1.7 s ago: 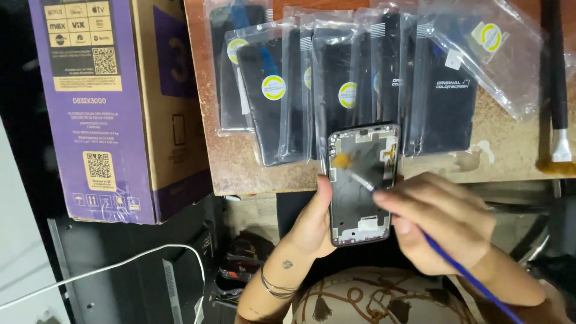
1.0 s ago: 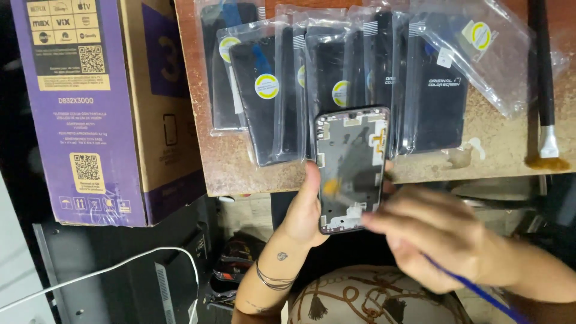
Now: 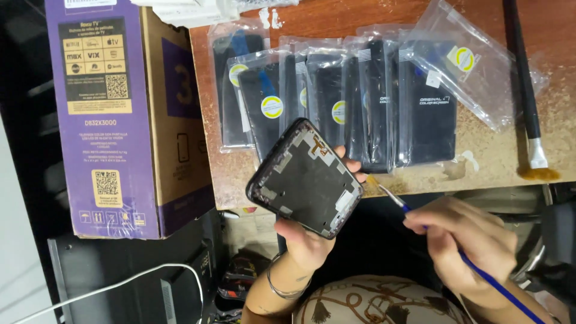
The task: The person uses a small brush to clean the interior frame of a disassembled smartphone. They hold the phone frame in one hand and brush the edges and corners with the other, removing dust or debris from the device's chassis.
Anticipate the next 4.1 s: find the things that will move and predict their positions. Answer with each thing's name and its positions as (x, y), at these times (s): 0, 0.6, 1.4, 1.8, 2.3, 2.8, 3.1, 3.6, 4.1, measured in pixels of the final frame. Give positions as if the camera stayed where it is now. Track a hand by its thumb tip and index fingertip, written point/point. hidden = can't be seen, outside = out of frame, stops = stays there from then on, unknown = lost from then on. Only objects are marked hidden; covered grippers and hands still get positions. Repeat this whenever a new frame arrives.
disassembled smartphone frame: (305, 180) (362, 191) (372, 184) (369, 183) (368, 185) (370, 186) (369, 188) (360, 174) (318, 165)
small blue-handled brush: (459, 254) (523, 250) (512, 267) (472, 283) (527, 286) (547, 201) (543, 227) (529, 277) (516, 253)
left hand: (279, 229)/(321, 147) (327, 205)/(385, 163) (331, 186)/(397, 165) (329, 175)/(397, 172) (327, 181)/(395, 165) (344, 223)/(386, 163) (348, 228)/(385, 171) (332, 215)/(381, 166) (282, 204)/(331, 130)
right hand: (438, 219)/(412, 217) (490, 214)/(444, 195) (431, 243)/(402, 236) (391, 255)/(437, 298) (496, 264)/(417, 251) (496, 171)/(490, 159) (472, 185)/(460, 180) (424, 266)/(403, 253) (460, 231)/(445, 212)

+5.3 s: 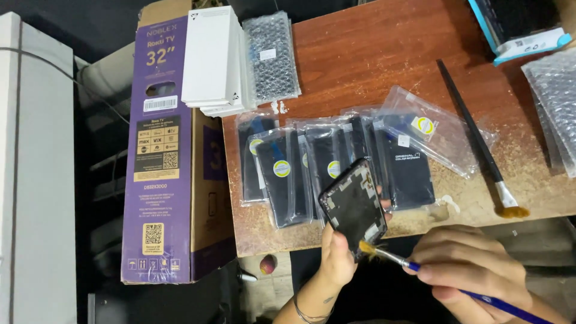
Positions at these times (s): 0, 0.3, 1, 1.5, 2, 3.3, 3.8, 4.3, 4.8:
disassembled smartphone frame: (354, 207) (341, 203) (355, 205) (357, 219) (366, 226) (383, 236) (378, 232) (378, 217) (370, 215)
small blue-handled brush: (468, 293) (484, 253) (426, 269) (430, 286) (469, 285) (466, 281) (432, 268) (425, 259) (417, 261)
left hand: (339, 234)/(366, 190) (361, 256)/(344, 187) (395, 257)/(364, 188) (318, 220)/(390, 209) (324, 219)/(396, 216) (341, 231)/(389, 232) (342, 234)/(379, 216) (358, 248)/(390, 221) (351, 242)/(384, 238)
right hand: (440, 293)/(421, 273) (466, 245)/(451, 229) (390, 251)/(413, 261) (423, 322)/(383, 274) (455, 322)/(408, 258) (414, 255)/(400, 253) (395, 252)/(400, 241) (371, 237)/(395, 225) (369, 238)/(387, 227)

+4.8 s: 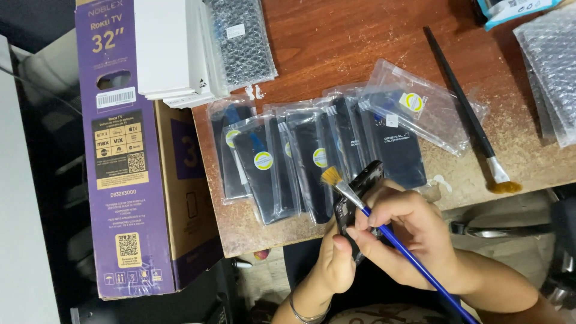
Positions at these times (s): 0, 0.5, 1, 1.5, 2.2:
left hand: (337, 239)/(372, 227) (335, 239)/(375, 222) (337, 242)/(371, 204) (350, 246)/(379, 215) (345, 241)/(384, 240)
right hand: (356, 233)/(374, 222) (354, 230)/(370, 220) (354, 230)/(370, 218) (362, 232)/(387, 230) (357, 231)/(377, 231)

